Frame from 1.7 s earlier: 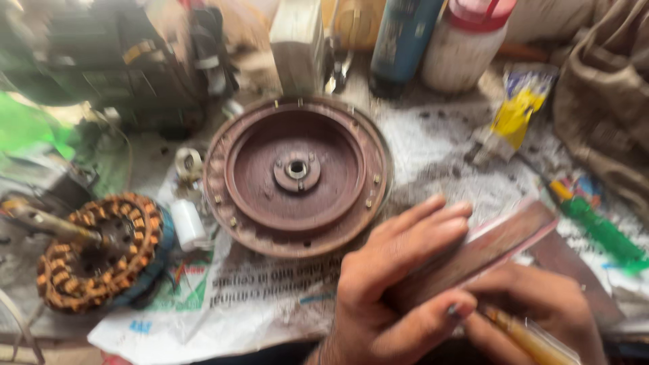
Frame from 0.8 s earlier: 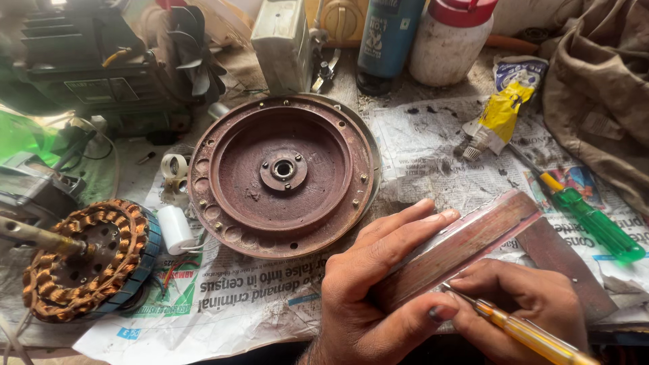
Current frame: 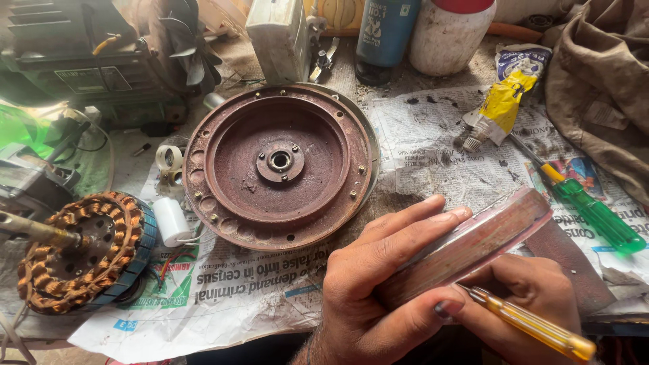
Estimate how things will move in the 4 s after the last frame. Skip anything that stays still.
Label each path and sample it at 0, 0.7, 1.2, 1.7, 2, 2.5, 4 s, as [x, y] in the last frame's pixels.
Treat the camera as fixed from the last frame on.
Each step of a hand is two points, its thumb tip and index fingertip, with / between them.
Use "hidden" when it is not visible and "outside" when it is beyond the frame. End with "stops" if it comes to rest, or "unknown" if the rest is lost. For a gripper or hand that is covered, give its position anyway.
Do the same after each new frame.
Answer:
reddish metal rotor ring: [464, 248] [468, 250] [466, 249] [463, 248] [474, 252] [488, 258] [488, 253]
yellow tester screwdriver: [522, 320] [521, 319] [524, 322] [518, 330] [519, 334] [525, 341] [534, 337]
left hand: [459, 303]/[451, 222] [457, 306]/[449, 223] [458, 302]/[448, 220] [453, 305]/[446, 219] [467, 315]/[453, 233] [489, 317]/[469, 228] [496, 318]/[474, 223]
right hand: [451, 301]/[452, 280] [447, 300]/[456, 282] [450, 296]/[458, 283] [460, 281]/[471, 276] [456, 286]/[468, 275] [455, 288]/[465, 262] [459, 283]/[468, 269]

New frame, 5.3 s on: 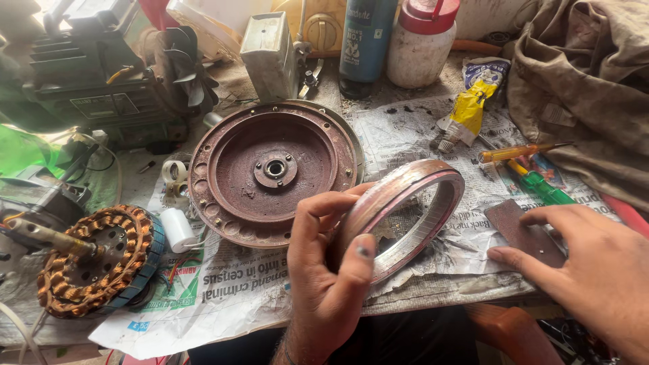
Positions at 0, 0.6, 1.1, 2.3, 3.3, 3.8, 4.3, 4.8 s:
reddish metal rotor ring: [398, 218] [395, 218] [397, 217] [420, 217] [432, 230] [453, 203] [454, 198] [462, 194]
dark brown sandpaper piece: [525, 235] [539, 264] [424, 238] hidden [442, 315] [441, 297] hidden hidden
left hand: [364, 239]/[354, 200] [378, 236]/[357, 196] [394, 242]/[366, 201] [423, 242]/[390, 216] [432, 261]/[407, 230] [480, 222]/[430, 209] [448, 200]/[419, 229] [482, 189]/[440, 223]
right hand: [499, 251]/[531, 221] [564, 235]/[504, 232] [431, 272]/[425, 238] [421, 292]/[418, 276] [415, 302]/[416, 286] [417, 294]/[416, 258] [436, 284]/[431, 266] [454, 290]/[433, 262]

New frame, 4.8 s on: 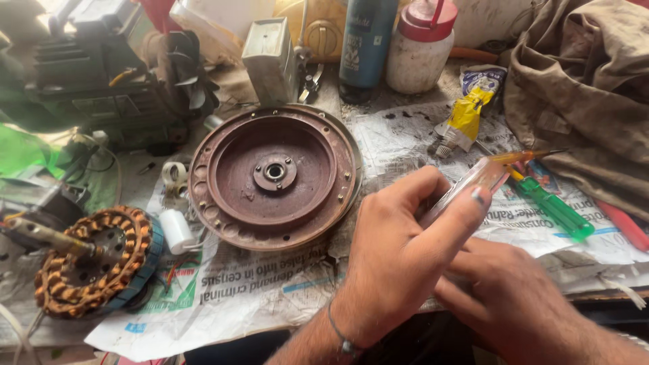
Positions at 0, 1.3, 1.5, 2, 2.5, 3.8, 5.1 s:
reddish metal rotor ring: [458, 198] [459, 195] [462, 198] [452, 204] [446, 207] [437, 216] [431, 230]
left hand: [478, 193]/[438, 227] [480, 197]/[447, 224] [479, 207]/[443, 232] [465, 214]/[432, 239] [454, 221]/[427, 245] [436, 241]/[415, 258] [408, 254]/[398, 264]
right hand: [451, 294]/[431, 266] [438, 275]/[441, 267] [441, 284]/[434, 275] [426, 283]/[432, 274] [427, 293]/[426, 276] [418, 289]/[418, 270] [399, 309]/[402, 292]

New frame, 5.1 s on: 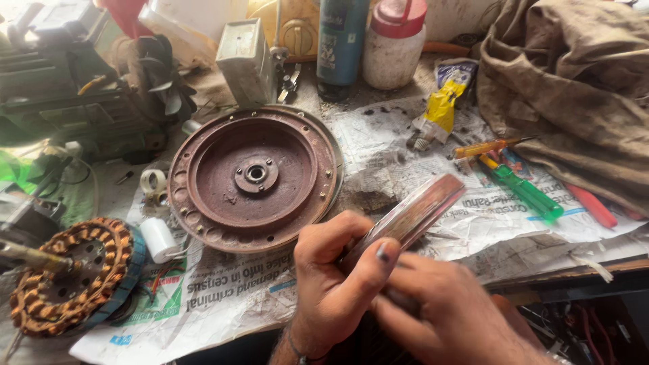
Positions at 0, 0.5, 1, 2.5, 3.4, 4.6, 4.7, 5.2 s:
reddish metal rotor ring: [408, 221] [406, 218] [382, 226] [404, 226] [403, 230] [432, 252] [440, 233] [459, 225]
dark brown sandpaper piece: [402, 300] [401, 296] [390, 273] hidden [439, 286] [406, 263] [403, 264] [429, 263]
left hand: [387, 246]/[378, 257] [385, 249]/[378, 255] [361, 251]/[356, 244] [405, 261]/[372, 276] [399, 268]/[374, 270] [435, 249]/[414, 201] [461, 229]/[446, 175] [473, 206]/[462, 175]
right hand: [384, 300]/[387, 283] [383, 298]/[384, 284] [375, 301]/[371, 268] [399, 281]/[409, 274] [413, 299]/[417, 278] [385, 271]/[392, 244] [385, 272]/[391, 245] [414, 271]/[412, 245]

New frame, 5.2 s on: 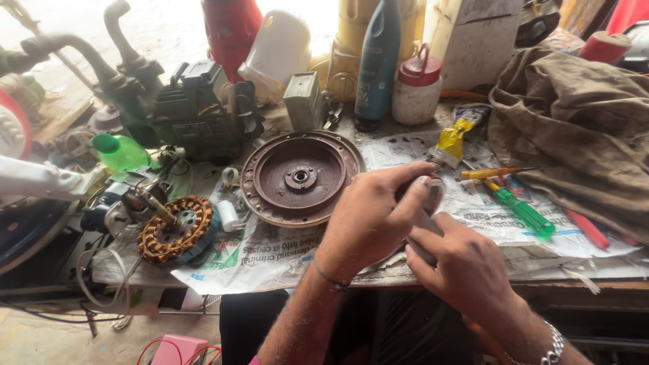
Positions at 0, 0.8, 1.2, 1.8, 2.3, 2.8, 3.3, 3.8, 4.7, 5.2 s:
reddish metal rotor ring: [426, 201] [428, 186] [422, 187] [426, 188] [431, 191] [418, 191] [403, 198] [400, 196] [396, 192] [393, 194]
dark brown sandpaper piece: [423, 250] [414, 259] [410, 262] [412, 263] [410, 260] [413, 259] [415, 237] [412, 240] [419, 246] [405, 245]
left hand: [429, 184]/[432, 170] [446, 186]/[446, 173] [444, 184]/[443, 173] [442, 185]/[441, 174] [440, 182]/[441, 169] [421, 186]/[425, 173] [400, 192]/[418, 167] [393, 193]/[407, 178] [384, 201]/[396, 180] [389, 200]/[399, 177]
right hand: [410, 256]/[411, 236] [395, 259]/[407, 245] [391, 263]/[400, 245] [393, 263]/[399, 246] [390, 261]/[397, 243] [391, 265]/[397, 243] [396, 264]/[397, 238] [393, 270]/[393, 248] [404, 267]/[403, 237] [394, 268]/[389, 248]

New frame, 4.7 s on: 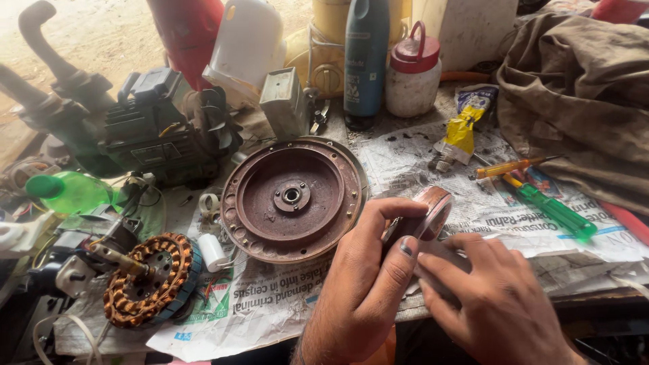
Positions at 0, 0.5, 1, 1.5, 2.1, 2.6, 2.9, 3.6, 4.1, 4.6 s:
reddish metal rotor ring: [421, 225] [417, 230] [420, 230] [417, 228] [410, 232] [396, 233] [391, 231] [398, 234] [382, 230] [370, 228]
dark brown sandpaper piece: [442, 269] [424, 265] hidden hidden hidden [486, 241] [460, 233] [464, 268] [464, 281] [460, 262]
left hand: [408, 241]/[417, 207] [415, 242]/[421, 203] [423, 250]/[430, 198] [412, 254]/[420, 203] [403, 254]/[410, 206] [435, 269]/[395, 187] [426, 264]/[385, 185] [411, 267]/[391, 198] [411, 256]/[376, 183] [395, 251]/[366, 183]
right hand: [427, 295]/[422, 260] [415, 294]/[405, 271] [416, 299]/[408, 280] [416, 292]/[413, 266] [409, 306]/[404, 286] [497, 223]/[471, 204] [476, 240]/[464, 205] [483, 278]/[474, 253] [477, 304]/[458, 283] [461, 287]/[463, 246]

